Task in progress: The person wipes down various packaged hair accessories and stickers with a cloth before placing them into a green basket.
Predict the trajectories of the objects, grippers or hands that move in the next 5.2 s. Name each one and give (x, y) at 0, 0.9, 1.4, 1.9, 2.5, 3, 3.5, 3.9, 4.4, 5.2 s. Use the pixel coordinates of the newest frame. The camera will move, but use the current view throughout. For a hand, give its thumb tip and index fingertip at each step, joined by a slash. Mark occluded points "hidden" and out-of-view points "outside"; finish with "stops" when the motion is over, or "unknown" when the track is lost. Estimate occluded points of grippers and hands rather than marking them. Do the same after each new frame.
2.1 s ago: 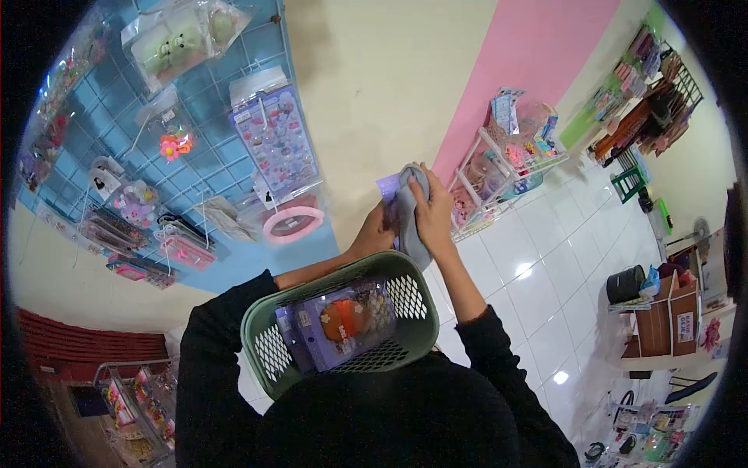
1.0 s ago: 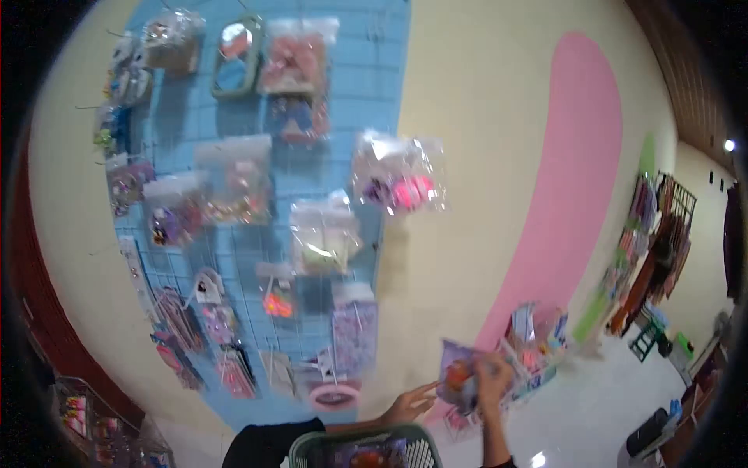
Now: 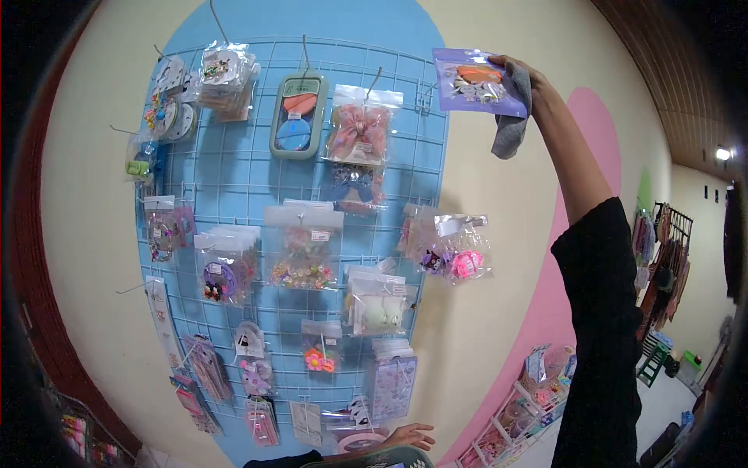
green plastic basket: (383, 460) (366, 458) outside outside outside outside outside outside (374, 453) (382, 448)
gray cloth: (512, 112) (473, 143) outside outside (431, 448) (399, 436) (392, 439) (438, 458) (532, 143) (527, 138)
purple accessory packet: (477, 83) (421, 125) hidden hidden hidden hidden hidden hidden (420, 126) (420, 126)
purple accessory packet: hidden hidden outside outside (410, 433) (406, 423) (402, 420) (425, 426) (482, 92) (475, 91)
left hand: (421, 434)/(431, 429) (384, 438)/(396, 431) (401, 444)/(411, 437) (387, 454)/(399, 448) (406, 444)/(408, 422) (399, 445)/(399, 414) (390, 441)/(389, 412) (396, 438)/(405, 418) (391, 439)/(415, 430) (405, 429)/(418, 422)
right hand: (493, 54)/(489, 62) (443, 101)/(449, 106) outside/(375, 450) outside (434, 423)/(444, 415) (402, 428)/(401, 419) (396, 430)/(396, 421) (441, 428)/(447, 428) (509, 78)/(507, 84) (497, 78)/(501, 89)

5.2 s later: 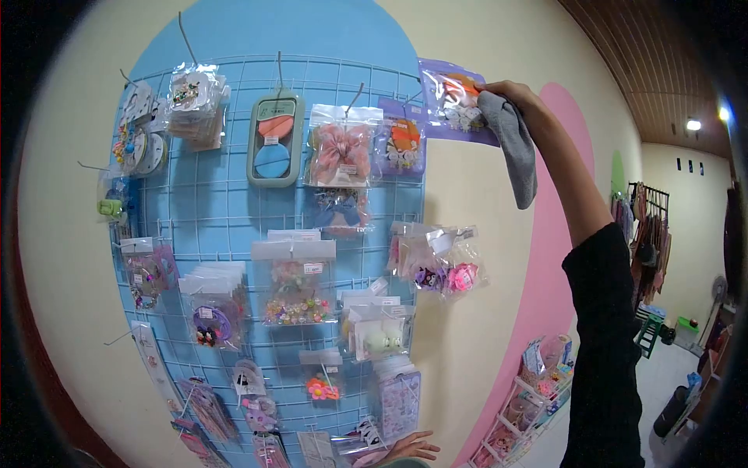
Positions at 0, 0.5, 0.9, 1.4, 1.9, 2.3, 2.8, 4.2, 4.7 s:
green plastic basket: (400, 464) (404, 461) (405, 463) outside outside outside outside outside outside
gray cloth: (512, 145) (506, 149) (505, 155) (469, 162) (476, 354) outside outside (544, 416) (503, 170)
purple accessory packet: (457, 102) (452, 105) (450, 109) (420, 129) hidden hidden hidden (402, 139) (402, 139)
purple accessory packet: hidden hidden hidden hidden outside outside (436, 461) (527, 390) (458, 113)
left hand: (420, 443)/(430, 434) (424, 441)/(434, 431) (427, 442)/(436, 433) (421, 447)/(431, 438) (420, 457)/(428, 439) (442, 456)/(450, 445) (418, 456)/(429, 437) (477, 441)/(479, 430) (459, 441)/(460, 431)
right hand: (479, 87)/(483, 97) (475, 89)/(478, 100) (475, 93)/(480, 101) (442, 115)/(448, 119) (484, 404)/(462, 386) outside (456, 450)/(460, 444) (545, 378)/(548, 387) (481, 98)/(477, 112)

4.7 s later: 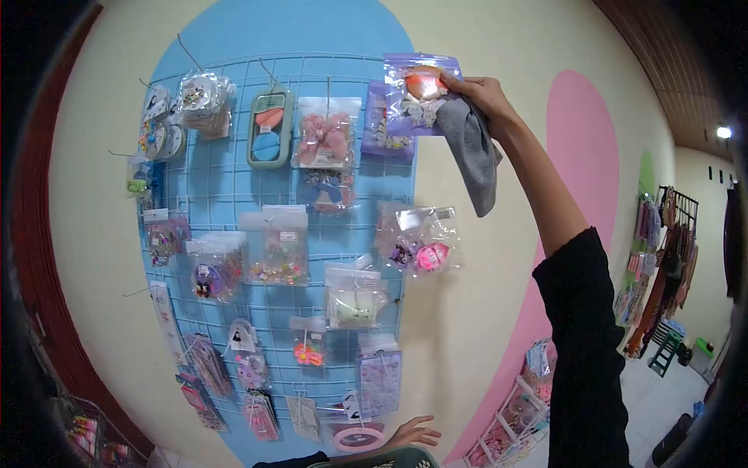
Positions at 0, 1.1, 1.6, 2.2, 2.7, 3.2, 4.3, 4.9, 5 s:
green plastic basket: (386, 460) outside outside outside outside outside (355, 440) outside outside
gray cloth: (472, 150) (488, 339) (375, 463) outside (408, 466) (392, 459) (477, 128) (494, 170) (469, 324)
purple accessory packet: (422, 95) hidden hidden hidden hidden hidden (415, 125) (415, 125) hidden
purple accessory packet: hidden outside outside (334, 459) (393, 442) (380, 436) (408, 78) hidden hidden
left hand: (426, 428)/(433, 419) (379, 430)/(390, 414) (387, 438)/(398, 427) (345, 420)/(368, 425) (386, 448)/(393, 428) (369, 439)/(375, 424) (374, 422)/(389, 417) (372, 417)/(388, 408) (386, 427)/(400, 415)
right hand: (442, 78)/(444, 93) (454, 310)/(455, 293) outside/(315, 460) (337, 455)/(340, 451) (428, 428)/(428, 433) (403, 420)/(410, 426) (439, 68)/(439, 82) (468, 114)/(477, 107) (434, 261)/(451, 237)

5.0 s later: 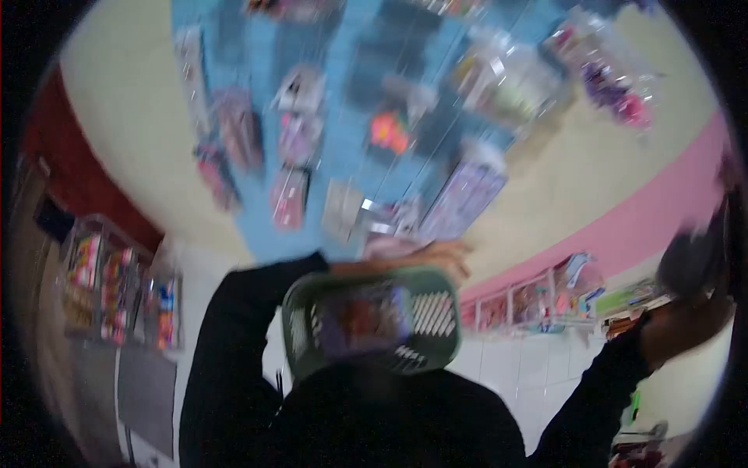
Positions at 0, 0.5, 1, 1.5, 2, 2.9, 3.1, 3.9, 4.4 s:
green plastic basket: (372, 322) (396, 348) (399, 352) (425, 314) (405, 305) hidden hidden (424, 349) (423, 350)
gray cloth: (690, 260) (468, 331) (601, 263) hidden hidden (514, 371) (469, 394) (515, 356) (494, 307)
purple accessory packet: (366, 318) (385, 348) (400, 352) hidden hidden hidden hidden hidden hidden
clear packet of pink press-on nails: hidden hidden hidden hidden hidden (395, 344) (392, 353) (503, 297) (522, 289)
left hand: (448, 268)/(463, 257) (484, 310)/(491, 297) (479, 322)/(490, 308) (483, 313)/(496, 305) (474, 293)/(484, 288) unknown

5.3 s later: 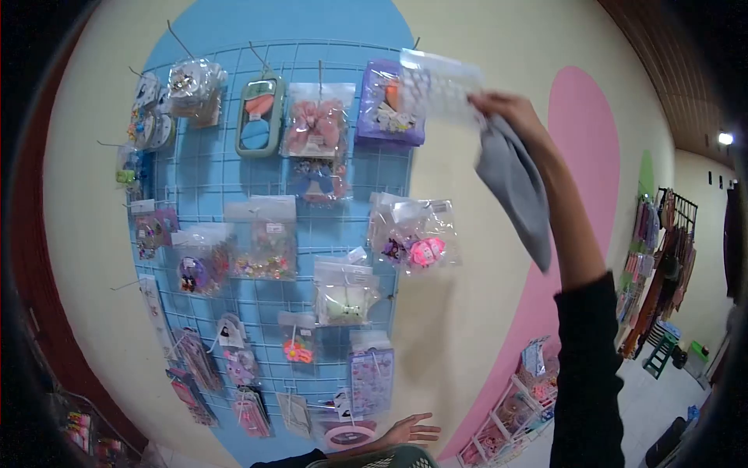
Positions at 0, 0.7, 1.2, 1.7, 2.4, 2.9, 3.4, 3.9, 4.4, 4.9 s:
green plastic basket: (380, 460) (357, 457) (359, 456) outside outside outside outside (366, 446) (352, 436) (355, 436)
gray cloth: (515, 185) (488, 119) (456, 141) (466, 398) (383, 466) outside (409, 447) (464, 360) (443, 172) (462, 171)
clear packet of pink press-on nails: (441, 88) (414, 45) (397, 81) hidden hidden hidden hidden (390, 87) stops
clear packet of pale press-on nails: hidden hidden hidden outside outside outside (387, 413) (447, 287) (425, 54) (423, 43)
left hand: (419, 416)/(432, 415) (392, 418)/(404, 416) (381, 421)/(394, 419) (383, 416)/(398, 414) (380, 425)/(392, 428) (375, 425)/(391, 425) (388, 421)/(395, 412) (371, 396)/(404, 411) (367, 395)/(392, 404) (370, 396)/(395, 405)
right hand: (475, 98)/(471, 104) (444, 55)/(451, 68) (422, 85)/(430, 91) (446, 371)/(446, 345) outside outside (415, 429)/(410, 415) (469, 290)/(469, 298) (436, 65)/(440, 79) (439, 51)/(441, 62)

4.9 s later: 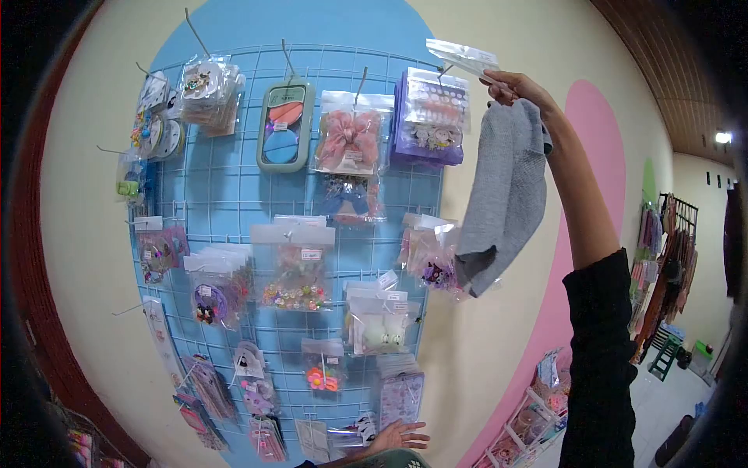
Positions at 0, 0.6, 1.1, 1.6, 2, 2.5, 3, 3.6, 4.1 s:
green plastic basket: (386, 461) outside outside outside outside outside outside outside outside
gray cloth: (505, 193) (462, 210) (402, 241) (511, 249) outside (368, 240) (413, 256) outside (379, 245)
clear packet of pale press-on nails: (463, 58) (450, 96) (429, 102) stops
packaged pink hair bow: (352, 136) (352, 136) (349, 134) (373, 72) outside outside outside outside hidden
packaged yellow hair bow: hidden hidden hidden (340, 150) (340, 150) (337, 136) (340, 116) outside outside
packaged green hair bow: hidden hidden hidden hidden hidden hidden (301, 154) (301, 154) (333, 138)
left hand: (400, 420)/(424, 427) (396, 442)/(415, 441) (354, 462)/(375, 463) (315, 465)/outside outside/(332, 467) (297, 464)/(320, 465) (301, 460)/(325, 465) (302, 460)/(325, 466) (288, 459)/(312, 464)
right hand: (485, 69)/(486, 80) (470, 99)/(488, 113) (360, 138)/(390, 143) (423, 99)/(416, 73) outside (349, 155)/(378, 165) (377, 124)/(386, 132) (251, 435)/(267, 420) (355, 151)/(361, 158)

